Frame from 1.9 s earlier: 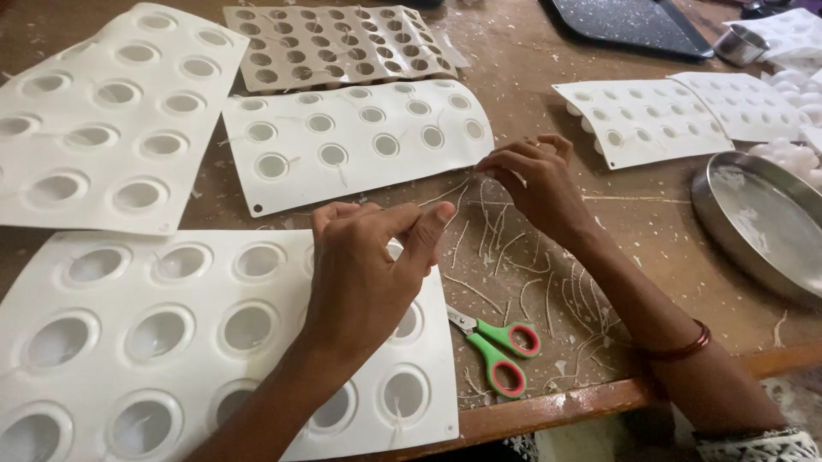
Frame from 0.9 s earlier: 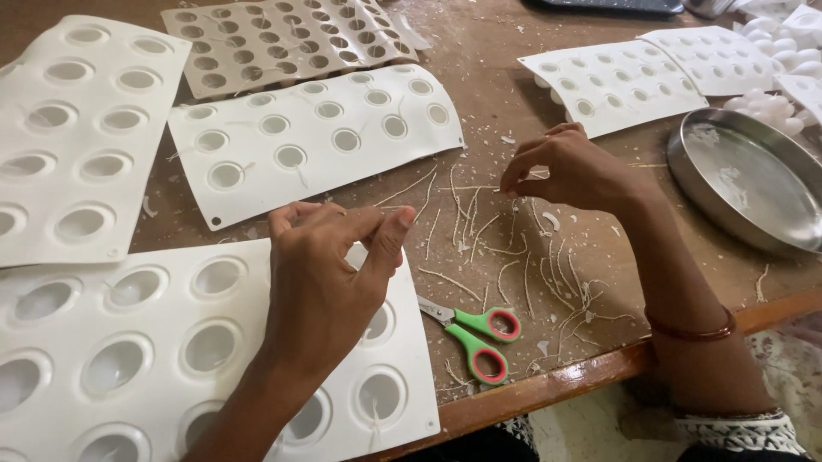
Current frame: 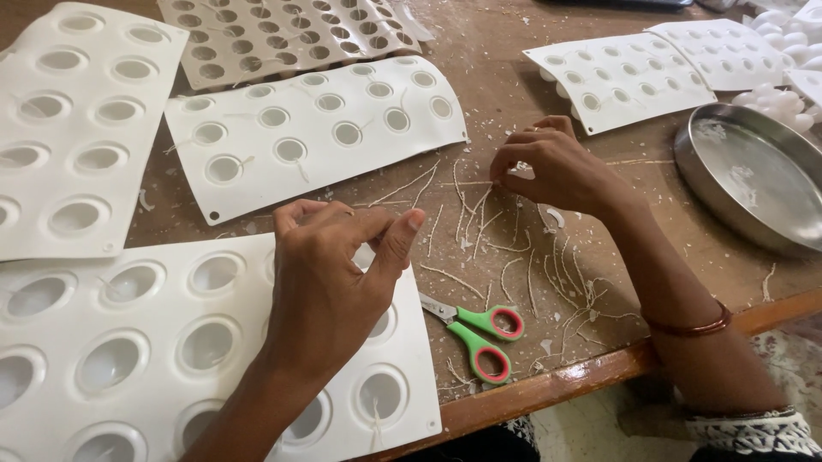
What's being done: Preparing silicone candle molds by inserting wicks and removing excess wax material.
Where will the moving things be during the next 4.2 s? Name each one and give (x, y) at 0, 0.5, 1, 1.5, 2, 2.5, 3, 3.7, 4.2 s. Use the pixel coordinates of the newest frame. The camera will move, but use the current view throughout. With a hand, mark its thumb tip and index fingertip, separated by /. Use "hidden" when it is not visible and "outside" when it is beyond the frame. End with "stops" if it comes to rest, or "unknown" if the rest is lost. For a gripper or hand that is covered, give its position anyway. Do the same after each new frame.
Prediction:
short cotton wick: hidden (485, 232) (486, 229) (477, 219) (440, 197) (445, 201) (448, 199) (457, 196) (463, 193)
left hand: (420, 219)/(397, 256) (422, 220)/(398, 258) (421, 221)/(400, 255) (485, 206)/(458, 178) (444, 211)/(436, 186) (427, 212)/(429, 204) (415, 209)/(421, 212) (427, 224)/(413, 230) (434, 215)/(423, 223)
right hand: (498, 184)/(496, 181) (512, 197)/(504, 193) (505, 221)/(502, 213) (493, 223)/(486, 214) (451, 193)/(450, 181) (454, 194)/(459, 188) (468, 181)/(475, 188) (482, 164)/(503, 169) (490, 160)/(512, 169)

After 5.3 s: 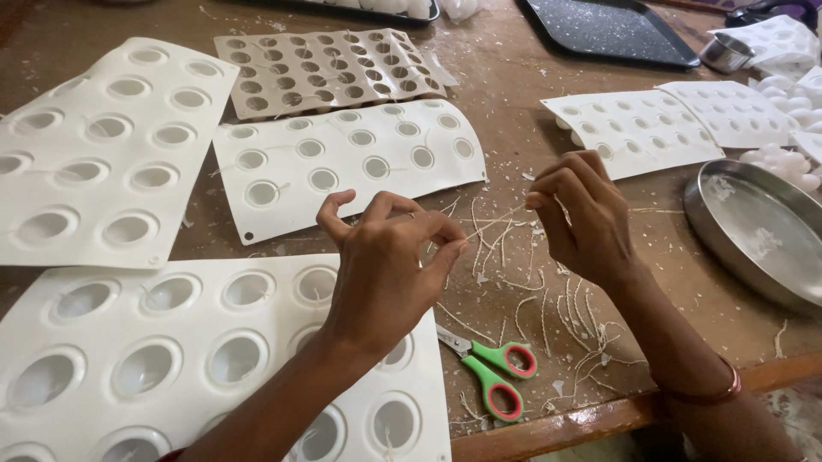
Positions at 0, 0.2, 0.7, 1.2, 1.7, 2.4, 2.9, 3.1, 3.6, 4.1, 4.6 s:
short cotton wick: (496, 221) (486, 222) (548, 217) (495, 205) (497, 202) (517, 218) (517, 218) (517, 218) (517, 218) hidden hidden
left hand: (463, 249)/(459, 249) (463, 246)/(451, 246) (451, 347)/(441, 345) (403, 391)/(392, 390) (397, 406)/(388, 403) (405, 403)/(395, 404) (428, 404)/(418, 400) (432, 396)/(423, 391) (456, 384)/(449, 385) (362, 349)/(341, 312) (178, 255)/(172, 222)
right hand: (526, 193)/(538, 200) (516, 202)/(524, 199) (567, 214)/(565, 205) (519, 186)/(515, 181) (514, 186)/(504, 180) (520, 197)/(516, 191) (549, 231)/(536, 216) (563, 241)/(551, 221) (592, 270)/(581, 245) (589, 285)/(585, 267) (579, 276)/(573, 262)

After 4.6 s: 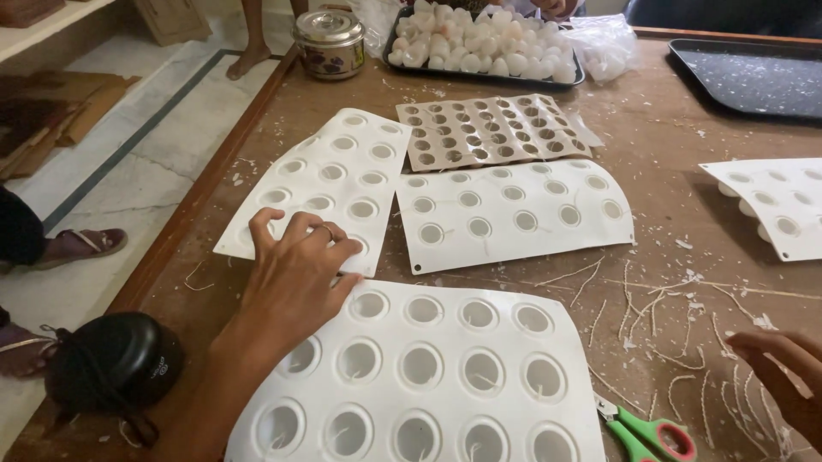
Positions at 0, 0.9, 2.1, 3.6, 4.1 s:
white silicone sphere mold: (419, 364) (419, 364) (402, 371) (430, 372) (435, 375)
left hand: (357, 277)/(356, 250) (328, 244)/(327, 239) outside/(368, 447) (481, 423)/(475, 406) (483, 420)/(476, 412)
right hand: (745, 354)/(736, 336) (742, 357)/(733, 341) outside (573, 456)/(589, 450) (588, 434)/(608, 436)

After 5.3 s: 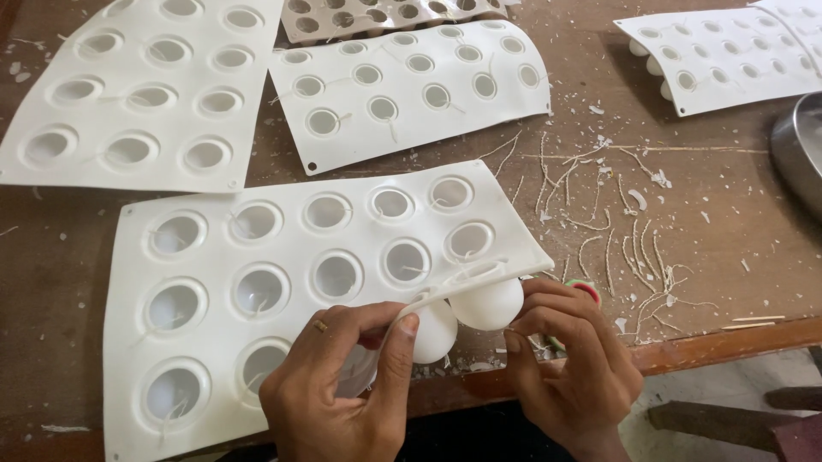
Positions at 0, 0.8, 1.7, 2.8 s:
left hand: (406, 319)/(398, 312) (404, 320)/(396, 314) (316, 302)/(324, 291) (456, 354)/(458, 342)
right hand: (511, 315)/(527, 314) (505, 315)/(526, 307) (544, 285)/(542, 266) (637, 292)/(543, 282)

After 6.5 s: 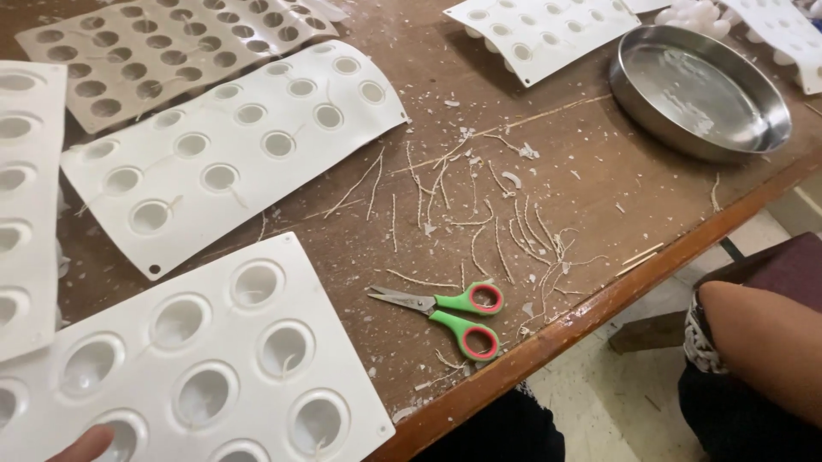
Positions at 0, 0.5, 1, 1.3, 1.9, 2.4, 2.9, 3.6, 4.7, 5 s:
short cotton wick: (497, 178) (497, 178) (497, 178) (497, 178) (488, 176) (438, 235) (411, 284) (417, 257) (428, 253) (436, 253)

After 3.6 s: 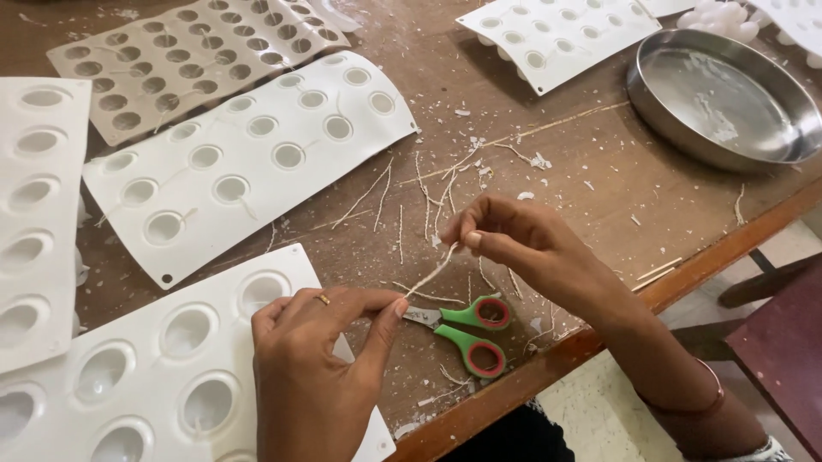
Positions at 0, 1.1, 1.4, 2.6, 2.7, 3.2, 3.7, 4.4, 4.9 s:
short cotton wick: (430, 273) (443, 268) (451, 268) (410, 274) (410, 271) (414, 262) (404, 264) (415, 281) (412, 291)
left hand: (400, 311)/(393, 307) (393, 286)/(388, 285) (387, 279)/(378, 278) (388, 296)/(378, 289) (387, 296)/(378, 289) (381, 292)/(374, 285) (358, 285)/(355, 282) (355, 298)/(349, 292) (354, 286)/(349, 280)
right hand: (470, 247)/(459, 239) (475, 255)/(465, 243) (460, 253)/(448, 244) (441, 267)/(435, 258) (444, 264)/(441, 256) (448, 237)/(463, 253) (455, 259)/(453, 251) (450, 264)/(442, 257) (468, 305)/(448, 290)

